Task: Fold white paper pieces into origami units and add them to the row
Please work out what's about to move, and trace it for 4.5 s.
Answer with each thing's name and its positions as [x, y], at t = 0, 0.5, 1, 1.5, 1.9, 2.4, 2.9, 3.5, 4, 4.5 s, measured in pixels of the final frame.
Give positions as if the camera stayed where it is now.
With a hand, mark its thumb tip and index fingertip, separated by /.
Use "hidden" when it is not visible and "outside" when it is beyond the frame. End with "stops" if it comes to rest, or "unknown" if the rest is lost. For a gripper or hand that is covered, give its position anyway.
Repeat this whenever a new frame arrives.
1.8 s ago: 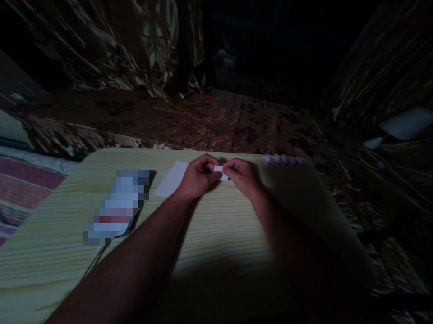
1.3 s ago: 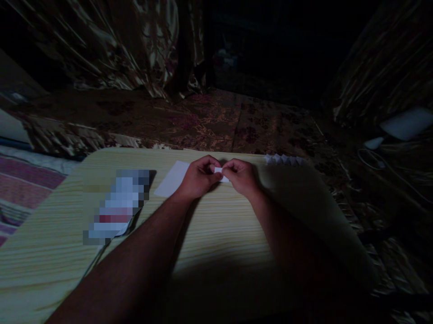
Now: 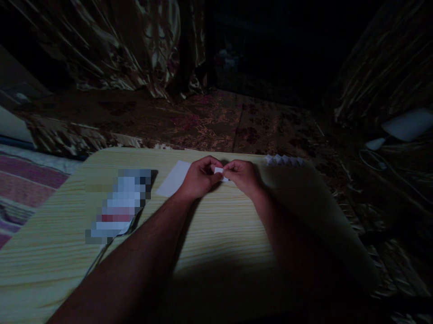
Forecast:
small folded white paper: [221, 173] [222, 172] [219, 169] [218, 169] [217, 166] [213, 163] [216, 166] [219, 169] [219, 165] [222, 170]
left hand: [224, 176]/[222, 169] [224, 175]/[222, 164] [223, 172]/[220, 164] [222, 171]/[219, 162] [217, 166]/[216, 159] [213, 162]/[206, 159] [217, 166]/[213, 157] [222, 173]/[220, 159] [221, 167]/[216, 162] [220, 169]/[217, 167]

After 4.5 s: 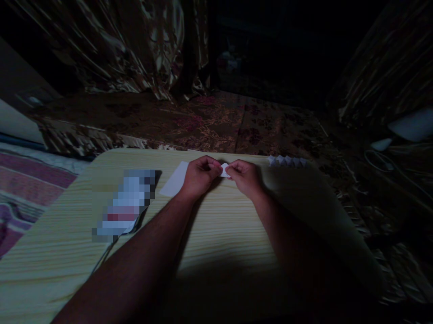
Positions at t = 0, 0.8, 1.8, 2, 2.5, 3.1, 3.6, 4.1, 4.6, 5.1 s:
left hand: [223, 170]/[220, 167] [221, 169]/[221, 167] [226, 170]/[222, 165] [229, 172]/[223, 163] [226, 171]/[221, 165] [228, 171]/[223, 162] [228, 169]/[223, 169] [230, 173]/[223, 170] stops

